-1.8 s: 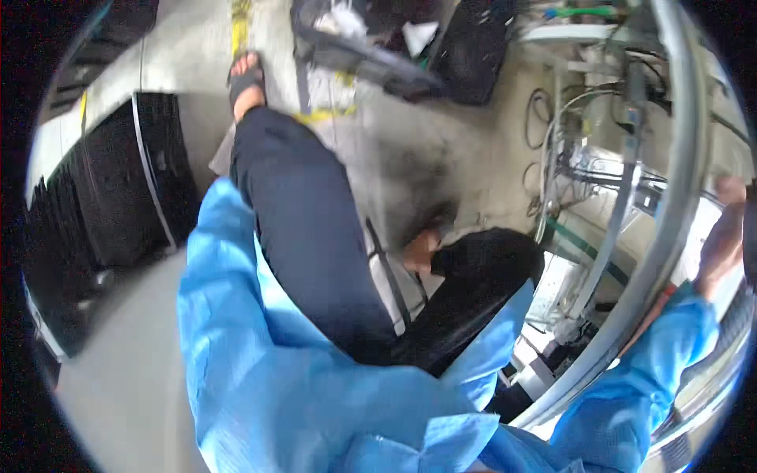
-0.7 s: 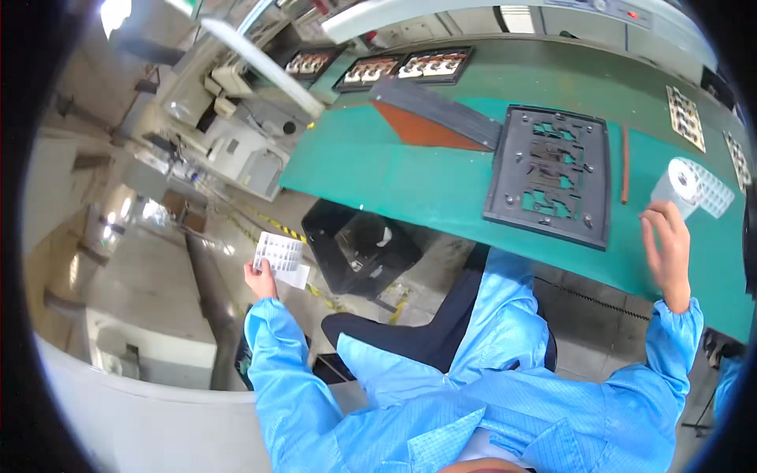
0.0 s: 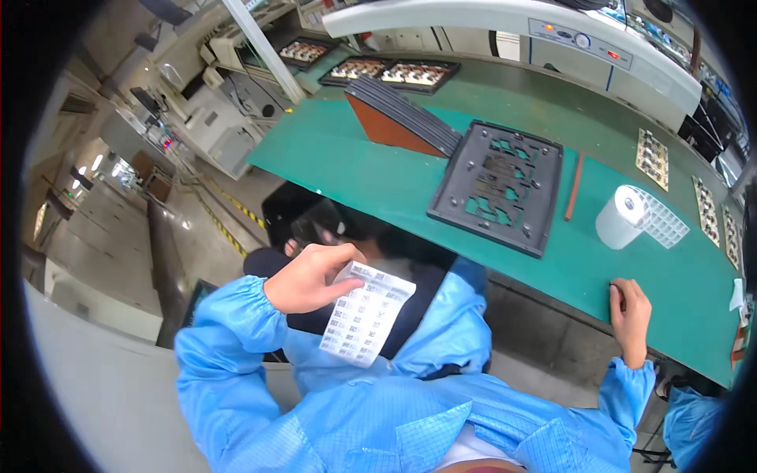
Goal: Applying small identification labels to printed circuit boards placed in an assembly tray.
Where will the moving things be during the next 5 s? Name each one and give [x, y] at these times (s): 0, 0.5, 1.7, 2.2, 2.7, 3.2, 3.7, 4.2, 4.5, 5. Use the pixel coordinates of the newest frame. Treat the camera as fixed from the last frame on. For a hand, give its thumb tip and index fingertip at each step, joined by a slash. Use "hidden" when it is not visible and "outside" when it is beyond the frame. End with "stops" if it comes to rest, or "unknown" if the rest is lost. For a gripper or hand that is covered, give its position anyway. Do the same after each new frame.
white QR label sheet: [364, 315] [385, 323] [356, 313] [380, 327] [341, 306] [334, 278] [321, 275] [336, 249] [342, 250] [340, 275]
left hand: [360, 282]/[361, 268] [370, 291]/[372, 273] [335, 261]/[337, 246] [357, 285]/[360, 270] [322, 264]/[329, 243] [318, 244]/[324, 225] [299, 234]/[311, 218] [317, 209]/[330, 196] [321, 218]/[333, 204] [314, 245]/[321, 232]
right hand: [616, 286]/[616, 286] [634, 289]/[631, 293] [632, 282]/[634, 282] [623, 283]/[628, 286] [618, 287]/[624, 289] [627, 283]/[630, 285] [630, 287]/[632, 292] [635, 286]/[638, 288] stops

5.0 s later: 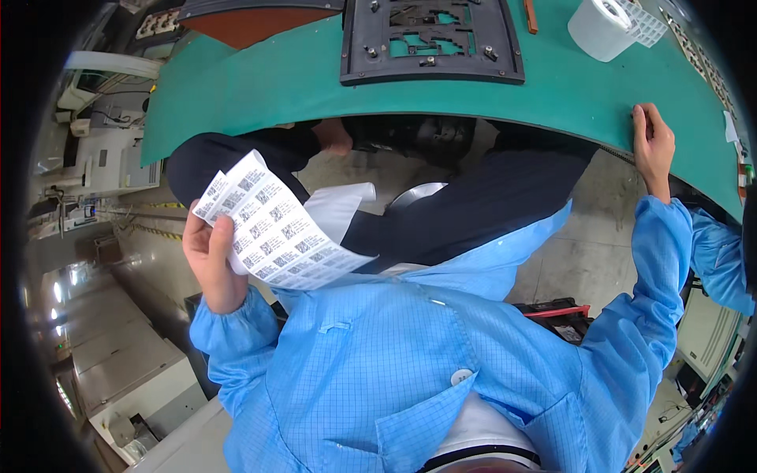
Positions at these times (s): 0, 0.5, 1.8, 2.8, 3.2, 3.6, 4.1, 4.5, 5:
white QR label sheet: [272, 229] [258, 225] [288, 135] [352, 29] [450, 27] [506, 29] [526, 42] [565, 58] [588, 76]
black assembly tray: [160, 24] [160, 24] [160, 24] [160, 24] [160, 24] [160, 24] [160, 24] [167, 12] [170, 11]
cream circuit board panel: [160, 22] [160, 22] [160, 22] [160, 22] [160, 22] [160, 22] [160, 22] [167, 11] [170, 10]
left hand: [220, 219]/[221, 195] [208, 216]/[210, 189] [265, 113]/[279, 97] [309, 12]/outside [163, 1]/outside outside outside [182, 29]/[167, 38] [173, 28]/[174, 35]
right hand: [637, 106]/[637, 109] [636, 104]/[638, 109] [661, 107]/[668, 121] [505, 47]/[482, 31] [471, 26]/[456, 9] [529, 31]/[520, 16] [549, 44]/[545, 31] [585, 48]/[588, 37] [615, 70]/[623, 52]

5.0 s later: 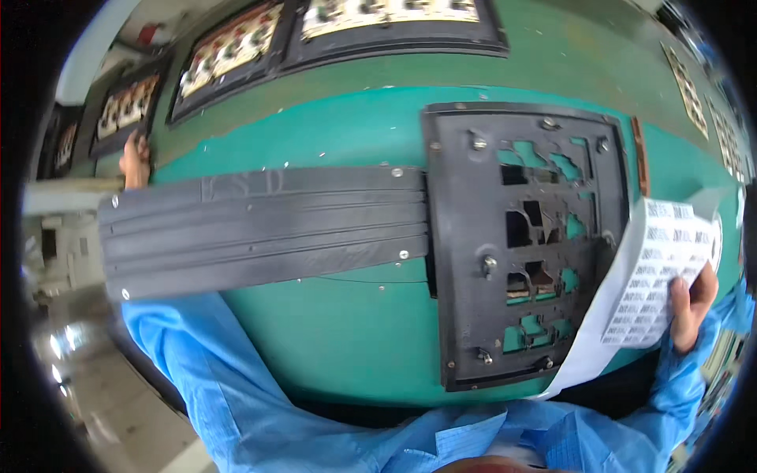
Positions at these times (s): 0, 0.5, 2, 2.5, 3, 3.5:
white QR label sheet: [651, 278] [635, 300] [540, 386] [532, 383] [527, 415] [531, 438]
black assembly tray: [127, 106] [141, 95] [546, 256] [513, 196] [517, 219] [542, 291]
cream circuit board panel: [127, 104] hidden [548, 252] [515, 191] [517, 216] [538, 269]
left hand: [136, 128]/[139, 136] [135, 120]/[136, 116] [453, 337]/[403, 323] [546, 98]/[473, 73] [529, 123]/[473, 87] outside/[510, 421]
right hand: [677, 287]/[687, 248] [653, 308]/[649, 273] [557, 407]/[556, 380] [551, 405]/[544, 378] [563, 428]/[560, 407] [545, 440]/[539, 404]

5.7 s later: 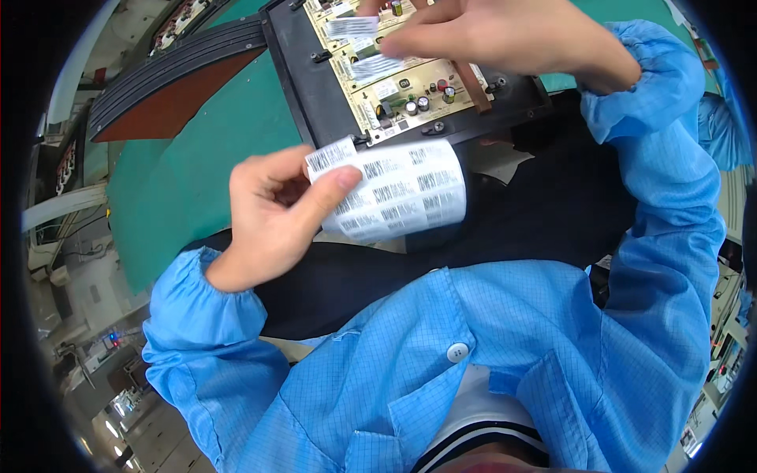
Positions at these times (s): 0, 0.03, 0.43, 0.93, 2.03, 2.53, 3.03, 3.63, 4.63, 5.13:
white QR label sheet: [396, 189] [399, 199] [420, 257] [425, 258] [415, 249] [418, 251] [402, 235] [410, 224] [404, 191] [394, 178]
long brown strip: [466, 77] [466, 77] [466, 77] [466, 77] [466, 77] [466, 77] [466, 77] outside hidden hidden
small QR label: [374, 66] [393, 66] [421, 83] [429, 74] stops
small QR label: [352, 26] [364, 25] [401, 35] stops
small QR label: hidden hidden [345, 23] [365, 42] outside outside outside outside hidden hidden
left hand: [352, 181]/[355, 181] [358, 193]/[361, 193] [399, 252]/[351, 266] [405, 262]/[359, 262] [398, 260]/[359, 254] [396, 265]/[361, 258] [374, 244]/[349, 237] [372, 235]/[351, 230] [369, 215]/[359, 206] [353, 188]/[345, 173]
right hand: [382, 62]/outside [393, 50]/outside [417, 63]/[360, 6] [378, 34]/outside outside outside outside outside [337, 8]/outside outside

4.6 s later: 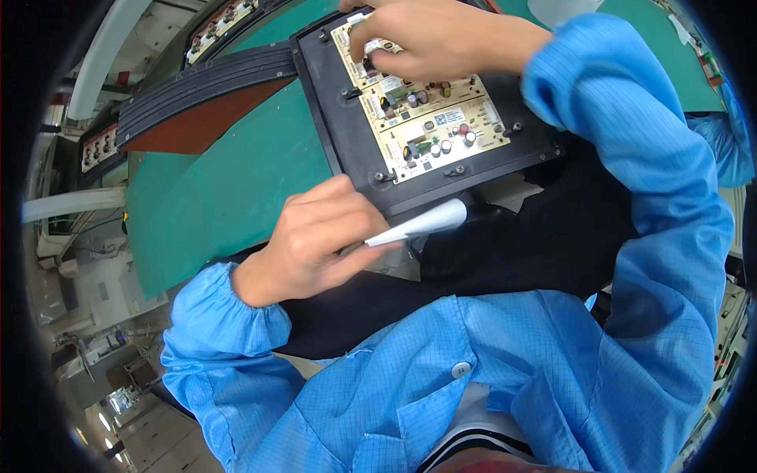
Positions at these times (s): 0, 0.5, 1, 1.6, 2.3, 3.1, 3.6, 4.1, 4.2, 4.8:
white QR label sheet: [420, 223] [410, 210] [414, 212] [432, 260] [424, 244] [433, 280] [435, 276] [382, 265] [395, 256] [439, 225]
cream circuit board panel: [420, 95] [420, 95] [420, 95] [420, 95] [420, 95] [400, 77] outside outside outside outside
left hand: [387, 244]/[379, 235] [373, 219]/[367, 204] [367, 236]/[371, 216] [381, 283]/[382, 272] [378, 264]/[379, 254] [394, 296]/[395, 285] [401, 309]/[398, 299] [349, 303]/[354, 293] [354, 293]/[361, 280] [412, 254]/[408, 243]
right hand: [363, 50]/[346, 37] [415, 42]/[406, 27] [452, 39]/outside [509, 134]/[443, 17] [494, 96]/[481, 105] [412, 165]/[418, 113] outside outside outside outside

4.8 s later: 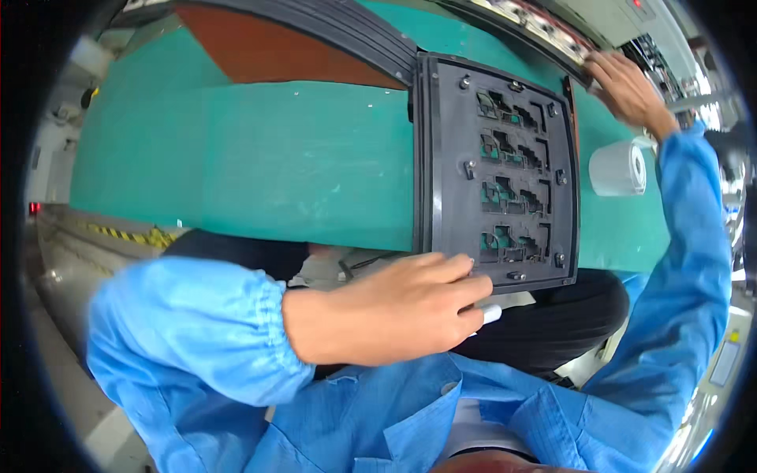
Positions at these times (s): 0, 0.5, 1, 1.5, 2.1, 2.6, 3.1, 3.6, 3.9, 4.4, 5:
white QR label sheet: [487, 315] [383, 265] [486, 340] [486, 304] [473, 274] [450, 235] [492, 264] [491, 257] [492, 268] [466, 293] [477, 328]
black assembly tray with circuit boards: [538, 30] [557, 121] [516, 176] stops
short brown strip: hidden [592, 121] [579, 138] [555, 179] hidden hidden hidden hidden hidden hidden hidden
small QR label: hidden hidden hidden hidden hidden [455, 146] [546, 216] [557, 162] [552, 118] [567, 142] hidden
small QR label: hidden hidden hidden hidden hidden hidden hidden [538, 201] [532, 169] [539, 183] [544, 170]
small QR label: hidden hidden hidden hidden hidden hidden hidden [511, 190] [514, 208] [531, 216] [538, 214]
left hand: [451, 327]/[451, 316] [438, 324]/[448, 303] [434, 368]/[442, 361] [430, 306]/[460, 300] [464, 239]/[451, 222] [459, 178]/[454, 156] [490, 235]/[466, 228] [494, 218]/[480, 201] [494, 237]/[488, 217] [466, 267]/[446, 261] [460, 328]/[449, 314]
right hand: [596, 87]/[589, 65] [592, 208]/[593, 194] [521, 228]/[537, 204] [553, 130]/[553, 124] [578, 146]/[578, 115] [573, 125]/[565, 99] [572, 238]/[554, 201] [557, 242]/[541, 160] [561, 193]/[549, 115] [545, 213]/[545, 99] [541, 213]/[533, 140]

